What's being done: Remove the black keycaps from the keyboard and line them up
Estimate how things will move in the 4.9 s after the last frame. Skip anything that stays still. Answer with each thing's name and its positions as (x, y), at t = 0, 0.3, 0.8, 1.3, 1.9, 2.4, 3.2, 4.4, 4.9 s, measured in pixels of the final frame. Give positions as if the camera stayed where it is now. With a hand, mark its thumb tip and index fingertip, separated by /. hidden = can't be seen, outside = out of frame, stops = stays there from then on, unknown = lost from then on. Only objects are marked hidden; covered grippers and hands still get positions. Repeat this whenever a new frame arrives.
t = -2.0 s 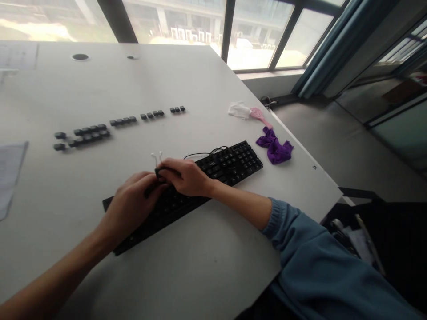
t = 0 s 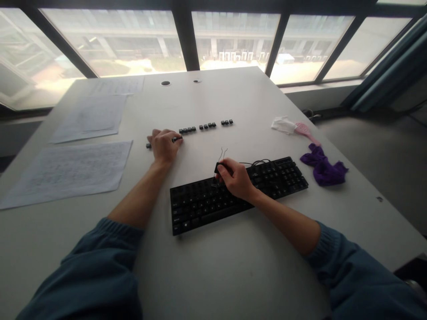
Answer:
wire keycap puller with black handle: (218, 166) (219, 166) (218, 170) (217, 178) (223, 170) (224, 165) (222, 167) (224, 168) (226, 162)
left hand: (182, 139)/(181, 139) (182, 139)/(181, 138) (206, 167)/(210, 167) (221, 192)/(219, 188) (219, 184)/(219, 180) (216, 186)/(221, 179) (214, 180)/(215, 176) (215, 184)/(217, 173) (213, 184)/(220, 174)
right hand: (218, 167)/(218, 171) (219, 165)/(219, 170) (219, 170)/(217, 175) (219, 181)/(217, 186) (224, 172)/(221, 176) (224, 167)/(222, 170) (222, 171)/(221, 172) (223, 171)/(222, 171) (225, 166)/(224, 164)

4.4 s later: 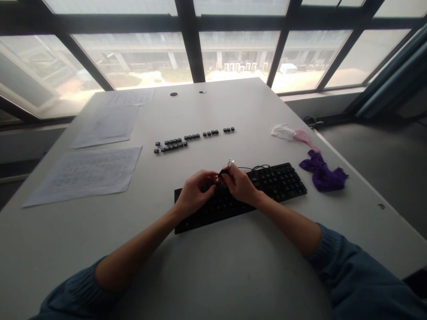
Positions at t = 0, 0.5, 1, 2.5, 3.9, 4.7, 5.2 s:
wire keycap puller with black handle: (224, 172) (226, 166) (227, 166) (233, 162) (231, 169) (229, 170) (233, 166)
black keycap: hidden (218, 180) (193, 147) (187, 142) stops
black keycap: hidden hidden hidden hidden hidden (224, 179) (216, 171)
left hand: (216, 187)/(218, 177) (214, 188)/(221, 178) (193, 150)/(192, 146) (189, 146)/(191, 140) (223, 185)/(226, 180) (220, 185)/(223, 180) (215, 174)/(216, 170)
right hand: (223, 175)/(222, 175) (225, 171)/(224, 168) (225, 169)/(225, 169) (233, 163)/(232, 165) (231, 171)/(231, 173) (229, 173)/(227, 174) (232, 168)/(231, 169)

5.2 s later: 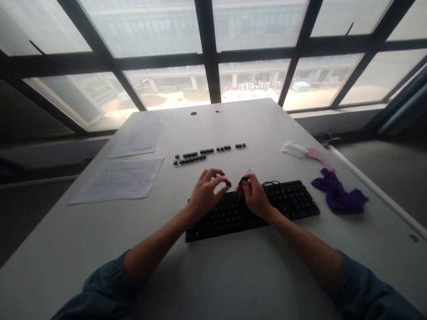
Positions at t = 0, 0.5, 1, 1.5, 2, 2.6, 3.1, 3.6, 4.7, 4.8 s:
wire keycap puller with black handle: (244, 180) (242, 180) (242, 182) (251, 177) (238, 187) (243, 187) (242, 192) (249, 180) stops
black keycap: (228, 184) (208, 154) stops
black keycap: hidden hidden hidden hidden hidden hidden hidden (242, 193) (211, 156) (210, 157)
left hand: (227, 186)/(228, 183) (209, 156)/(208, 154) (207, 157)/(208, 154) (203, 160)/(208, 157) (230, 199)/(238, 198) (240, 203)/(241, 198) (241, 200)/(240, 198) (240, 198)/(243, 191) (211, 156)/(211, 154) (211, 156)/(211, 154)
right hand: (243, 182)/(242, 182) (241, 183)/(240, 184) (241, 183)/(240, 185) (250, 177)/(249, 179) (240, 189)/(240, 194) (244, 190)/(241, 192) (245, 191)/(242, 194) (248, 183)/(247, 182) stops

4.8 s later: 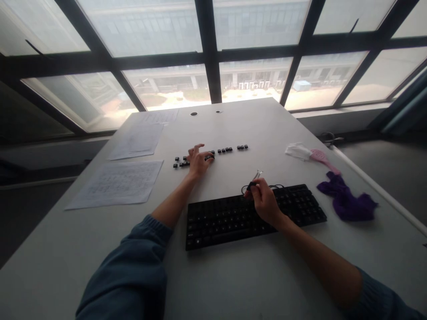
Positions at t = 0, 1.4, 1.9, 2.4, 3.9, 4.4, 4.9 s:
wire keycap puller with black handle: (252, 185) (238, 195) (238, 203) (248, 194) (248, 189) stops
black keyboard: (256, 216) (256, 216) (247, 224) stops
black keycap: hidden hidden hidden (242, 204) (218, 156) stops
left hand: (212, 159)/(212, 156) (226, 210)/(235, 208) (240, 212)/(240, 211) (242, 207)/(243, 204) (217, 157)/(218, 151) (214, 156)/(214, 151) (216, 157)/(218, 150)
right hand: (251, 187)/(251, 187) (239, 197)/(237, 201) (240, 204)/(237, 208) (248, 195)/(247, 198) (247, 192)/(246, 193) stops

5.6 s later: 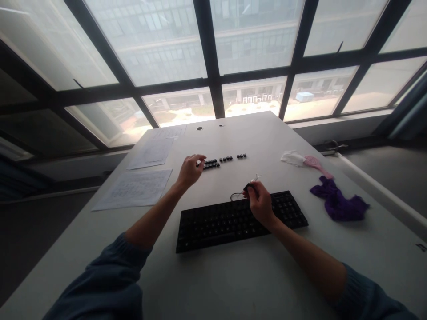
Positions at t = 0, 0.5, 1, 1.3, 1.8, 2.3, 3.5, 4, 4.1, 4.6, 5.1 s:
wire keycap puller with black handle: (249, 187) (241, 193) (240, 202) (246, 194) (246, 193) (245, 193) (245, 191) (248, 189) (253, 185) (245, 194) (249, 196)
black keycap: hidden hidden hidden hidden (241, 203) (240, 205) (224, 160) (223, 163) stops
left hand: (203, 162)/(206, 159) (230, 213)/(238, 212) (241, 213)/(242, 207) (240, 209)/(241, 203) (238, 208)/(243, 204) (240, 209)/(244, 205) (223, 163)/(225, 162) (222, 163)/(223, 161) (221, 162)/(222, 159) (236, 203)/(240, 204) (246, 208)/(247, 206)
right hand: (249, 187)/(248, 187) (243, 194)/(240, 197) (243, 202)/(240, 205) (246, 195)/(245, 198) (246, 195)/(245, 196) (246, 195)/(245, 195) (245, 193)/(244, 193) (247, 191)/(246, 191) (253, 186)/(252, 187) (248, 194)/(245, 198) (251, 196)/(249, 199)

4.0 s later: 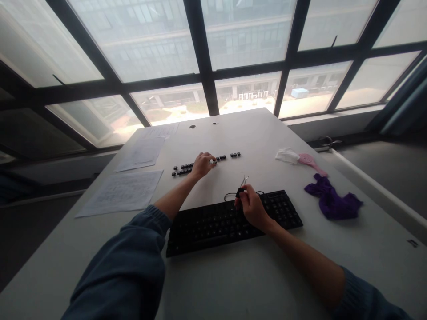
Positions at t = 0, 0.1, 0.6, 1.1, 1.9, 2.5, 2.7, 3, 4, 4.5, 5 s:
wire keycap puller with black handle: (240, 191) (246, 187) (238, 196) (242, 198) (243, 195) (246, 190) (250, 189) (248, 189) (246, 190) stops
black keycap: hidden hidden hidden hidden hidden (243, 203) (241, 204) (217, 162) stops
left hand: (215, 164)/(216, 161) (214, 162)/(215, 159) (228, 206)/(233, 207) (239, 210)/(241, 208) (239, 208)/(240, 203) (241, 211)/(248, 207) (239, 206)/(241, 202) (216, 164)/(216, 161) (214, 163)/(215, 161) (216, 159)/(216, 159) (218, 164)/(217, 162)
right hand: (240, 193)/(239, 193) (246, 188)/(245, 189) (240, 196)/(238, 200) (243, 199)/(241, 201) (244, 197)/(243, 200) (247, 192)/(245, 191) (249, 191)/(247, 190) (248, 190)/(246, 191) (246, 192)/(245, 193) stops

